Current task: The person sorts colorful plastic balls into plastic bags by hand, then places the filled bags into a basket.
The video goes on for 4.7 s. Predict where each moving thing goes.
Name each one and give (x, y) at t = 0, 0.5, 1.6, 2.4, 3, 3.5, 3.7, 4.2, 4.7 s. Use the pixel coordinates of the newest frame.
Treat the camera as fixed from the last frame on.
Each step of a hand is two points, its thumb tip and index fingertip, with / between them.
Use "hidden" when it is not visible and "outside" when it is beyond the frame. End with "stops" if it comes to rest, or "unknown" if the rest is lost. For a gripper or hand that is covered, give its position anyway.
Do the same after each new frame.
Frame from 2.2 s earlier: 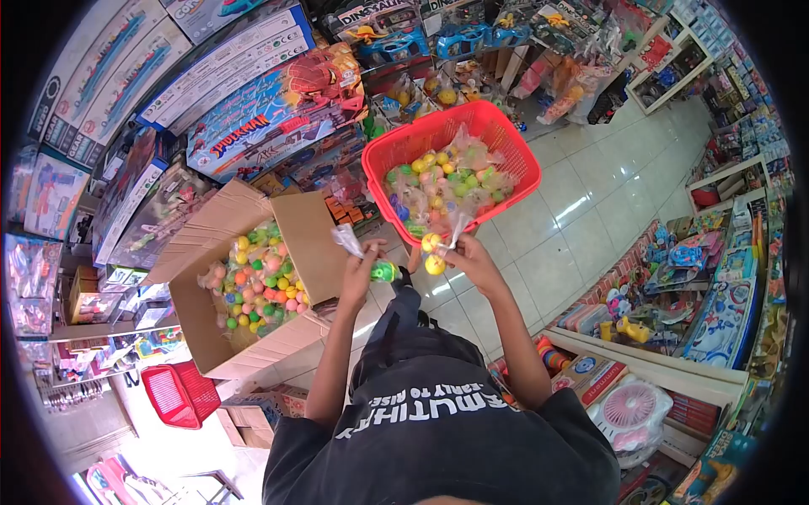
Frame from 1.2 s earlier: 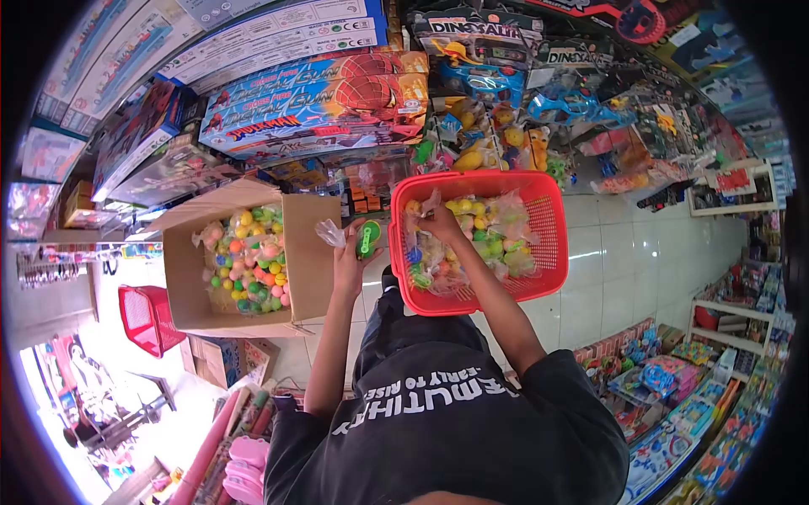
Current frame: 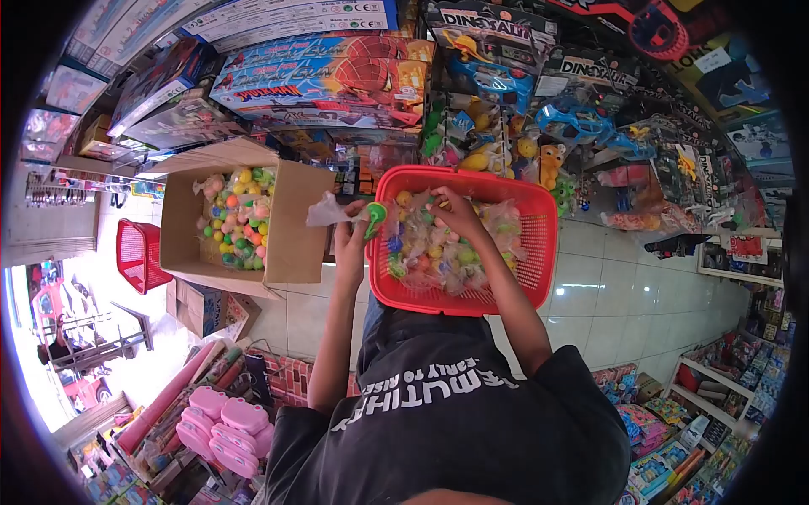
bagged green ball toy: (373, 218) (429, 246) (420, 278) (418, 277) (418, 277) (418, 277) hidden hidden hidden
left hand: (365, 218)/(363, 205) (425, 245)/(421, 231) (409, 278)/(412, 268) (393, 274)/(396, 263) (365, 325)/(367, 323) (323, 351)/(326, 348) (311, 365)/(314, 361) (297, 363)/(302, 361) (187, 290)/(187, 284)
right hand: (428, 210)/(432, 196) (438, 259)/(436, 239) (428, 287)/(417, 264) (447, 285)/(439, 275) (432, 351)/(429, 348) (383, 329)/(388, 325) (360, 337)/(365, 334) (301, 333)/(306, 330) (194, 271)/(199, 273)

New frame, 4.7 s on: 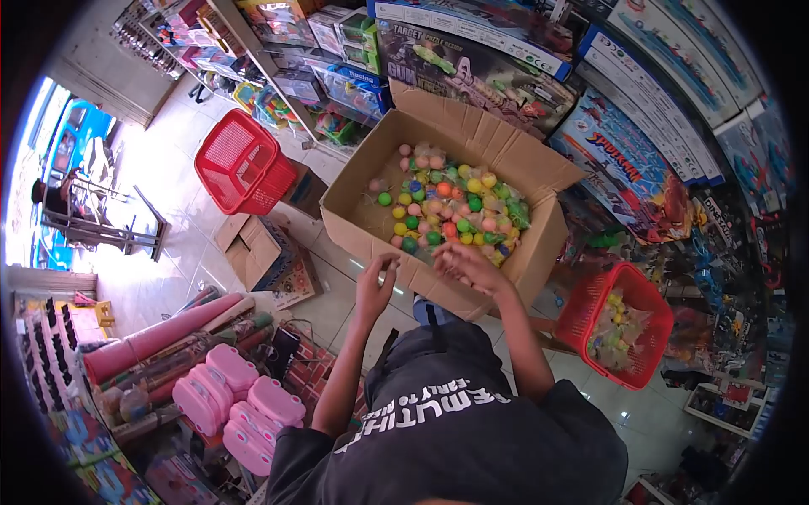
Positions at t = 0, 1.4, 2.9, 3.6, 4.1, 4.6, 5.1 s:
bag of pink balls: hidden (425, 200) (403, 181) (456, 229) (515, 312) (561, 385) (607, 341)
bag of orange balls: hidden hidden (432, 199) (468, 247) (544, 355) (575, 400) (635, 361)
left hand: (394, 265)/(394, 257) (423, 216)/(442, 200) (396, 166)/(408, 173) (467, 233)/(475, 227) (535, 324)/(543, 326) (581, 379)/(574, 380) (622, 326)/(617, 331)
right hand: (446, 255)/(436, 258) (427, 209)/(431, 203) (440, 196)/(442, 193) (481, 241)/(483, 231) (556, 360)/(568, 346) (582, 407)/(586, 405) (637, 371)/(638, 371)

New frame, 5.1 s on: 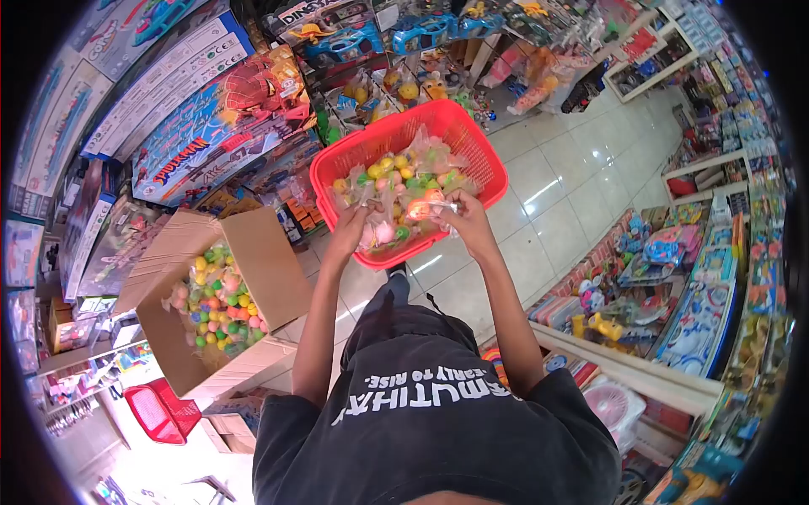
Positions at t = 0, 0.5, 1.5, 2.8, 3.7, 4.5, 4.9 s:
bag of pink balls: (375, 234) (378, 232) (366, 194) (382, 211) (384, 213) stops
bag of orange balls: (423, 207) (393, 183) (385, 227) (386, 227) hidden hidden hidden
left hand: (366, 207)/(377, 210) (387, 208)/(394, 222) (349, 178)/(359, 181) (378, 196)/(376, 195) (380, 225)/(370, 217) (396, 246)/(380, 222) (393, 245)/(381, 230)
right hand: (439, 211)/(443, 206) (409, 173)/(414, 169) (395, 225)/(387, 217) (399, 218)/(394, 219) (394, 220)/(385, 204) (401, 237)/(383, 206) (432, 219)/(423, 206)

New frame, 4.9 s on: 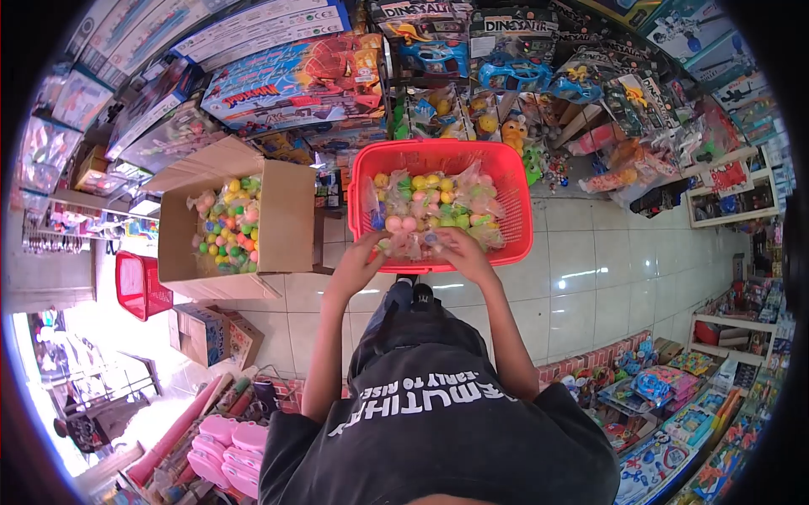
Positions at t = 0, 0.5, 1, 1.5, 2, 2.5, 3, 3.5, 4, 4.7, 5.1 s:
bag of orange balls: hidden hidden hidden hidden hidden hidden hidden (220, 222) (206, 230) (211, 238) (211, 240)
left hand: (388, 255)/(386, 237) (356, 322)/(358, 320) (335, 347)/(336, 347) (281, 354)/(284, 352) (192, 312)/(195, 306) (192, 258)/(194, 251) (213, 243)/(216, 233) (216, 245)/(219, 235) (197, 226)/(206, 223) (204, 237)/(209, 233) (204, 235)/(209, 232)
right hand: (436, 250)/(437, 234) (431, 312)/(432, 313) (396, 311)/(399, 311) (305, 325)/(311, 323) (203, 315)/(207, 315) (223, 256)/(229, 250) (222, 230)/(222, 216) (222, 230)/(227, 219) (208, 237)/(212, 224) (238, 259)/(237, 246) (234, 266)/(234, 251)

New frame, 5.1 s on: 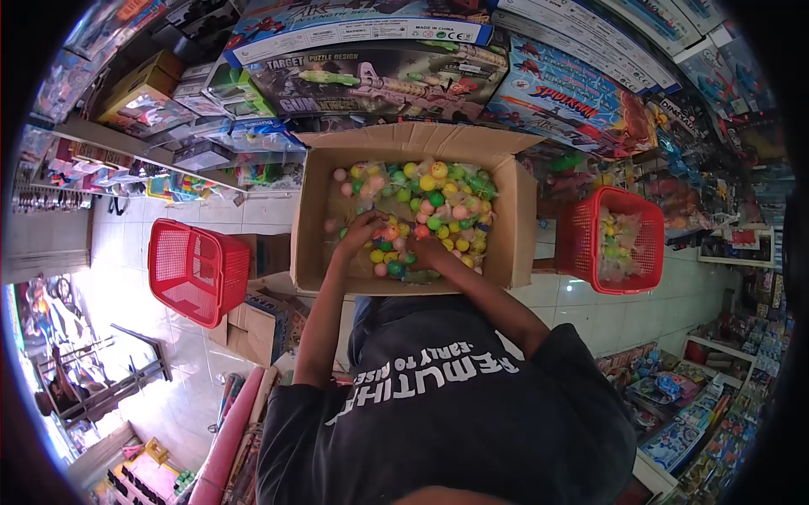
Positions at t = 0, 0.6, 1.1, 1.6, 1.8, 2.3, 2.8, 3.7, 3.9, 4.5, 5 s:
bag of orange balls: (393, 232) (380, 246) (380, 252) (413, 298) (440, 310) (530, 331) (566, 335) (600, 256) (597, 246) (600, 216) (610, 223)
bag of two green balls: hidden (410, 249) (427, 252) (460, 292) (486, 307) (577, 336) (610, 336) (642, 248) (637, 246) (595, 237) (590, 239)
left hand: (383, 224)/(387, 221) (373, 228)/(379, 233) (376, 239)/(379, 241) (443, 274)/(458, 265) (483, 304)/(495, 286) (574, 327)/(578, 313) (605, 337)/(610, 318) (629, 244)/(636, 224) (623, 227)/(627, 215) (616, 195)/(617, 191) (625, 206)/(629, 206)
right hand: (412, 267)/(409, 248) (408, 259)/(409, 237) (425, 261)/(437, 249) (459, 320)/(476, 308) (488, 334)/(497, 320) (572, 361)/(595, 335) (598, 356)/(626, 337) (642, 265)/(649, 253) (641, 256)/(643, 248) (599, 241)/(599, 234) (591, 251)/(595, 236)

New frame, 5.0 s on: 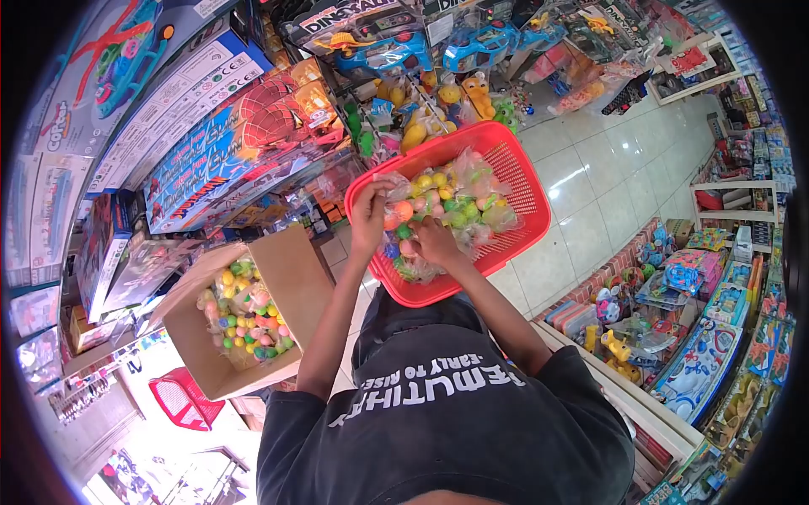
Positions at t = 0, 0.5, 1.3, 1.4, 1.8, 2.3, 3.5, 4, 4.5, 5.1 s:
left hand: (381, 193)/(388, 187) (410, 207)/(411, 196) (404, 220)/(405, 208) (404, 222)/(405, 210) (402, 211)/(400, 195) (403, 237)/(404, 226) (382, 359)/(378, 354) (348, 375)/(348, 370) (293, 386)/(295, 381) (237, 351)/(238, 343)
right hand: (414, 245)/(411, 225) (417, 249)/(412, 225) (419, 238)/(422, 224) (418, 227)/(420, 213) (411, 226)/(414, 204) (416, 235)/(418, 206) (418, 356)/(420, 355) (409, 367)/(413, 367) (335, 370)/(341, 369) (238, 365)/(243, 360)

